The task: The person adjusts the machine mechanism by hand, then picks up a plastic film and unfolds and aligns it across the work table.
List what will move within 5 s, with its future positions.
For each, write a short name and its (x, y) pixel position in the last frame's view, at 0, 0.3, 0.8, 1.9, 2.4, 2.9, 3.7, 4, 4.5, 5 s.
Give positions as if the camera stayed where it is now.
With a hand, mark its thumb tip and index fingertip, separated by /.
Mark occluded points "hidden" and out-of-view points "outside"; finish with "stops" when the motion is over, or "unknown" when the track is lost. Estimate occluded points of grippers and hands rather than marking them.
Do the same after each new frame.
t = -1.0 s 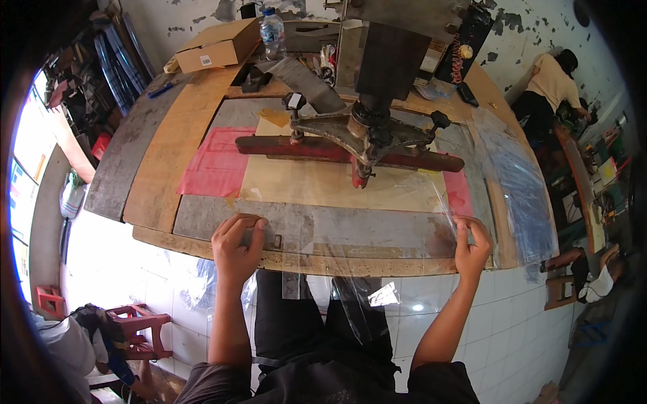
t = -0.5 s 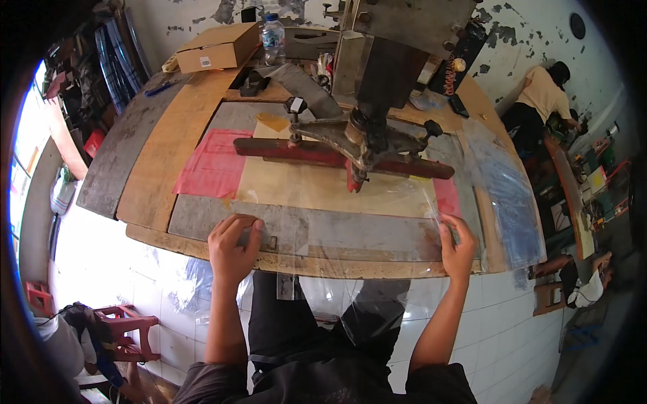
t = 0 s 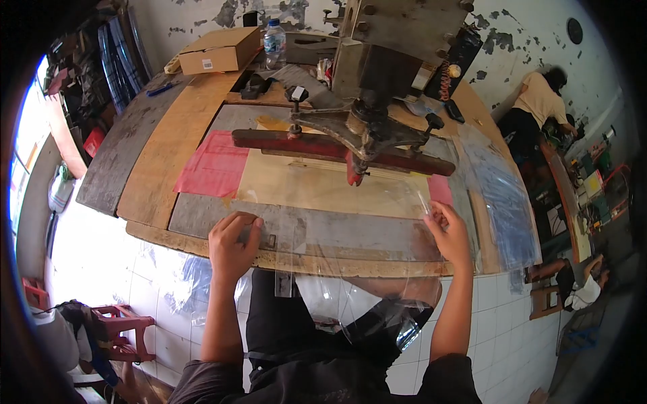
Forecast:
clear plastic film sheet: (346, 244) (348, 246) (356, 255) (334, 245) (341, 244) (343, 248) stops
left hand: (257, 222)/(255, 224) (257, 222)/(254, 222) (267, 214)/(257, 193) (267, 208)/(265, 191) (289, 193)/(277, 174) (298, 200)/(284, 170) (290, 189)/(291, 178) (272, 182)/(287, 183) (279, 192)/(277, 178) (281, 194)/(274, 175)
right hand: (427, 218)/(431, 203) (430, 218)/(432, 204) (443, 250)/(444, 243) (431, 236)/(436, 229) (439, 236)/(444, 230) (444, 238)/(450, 229) (442, 237)/(447, 228) (437, 235)/(442, 228) (433, 234)/(436, 228) (432, 234)/(435, 228)

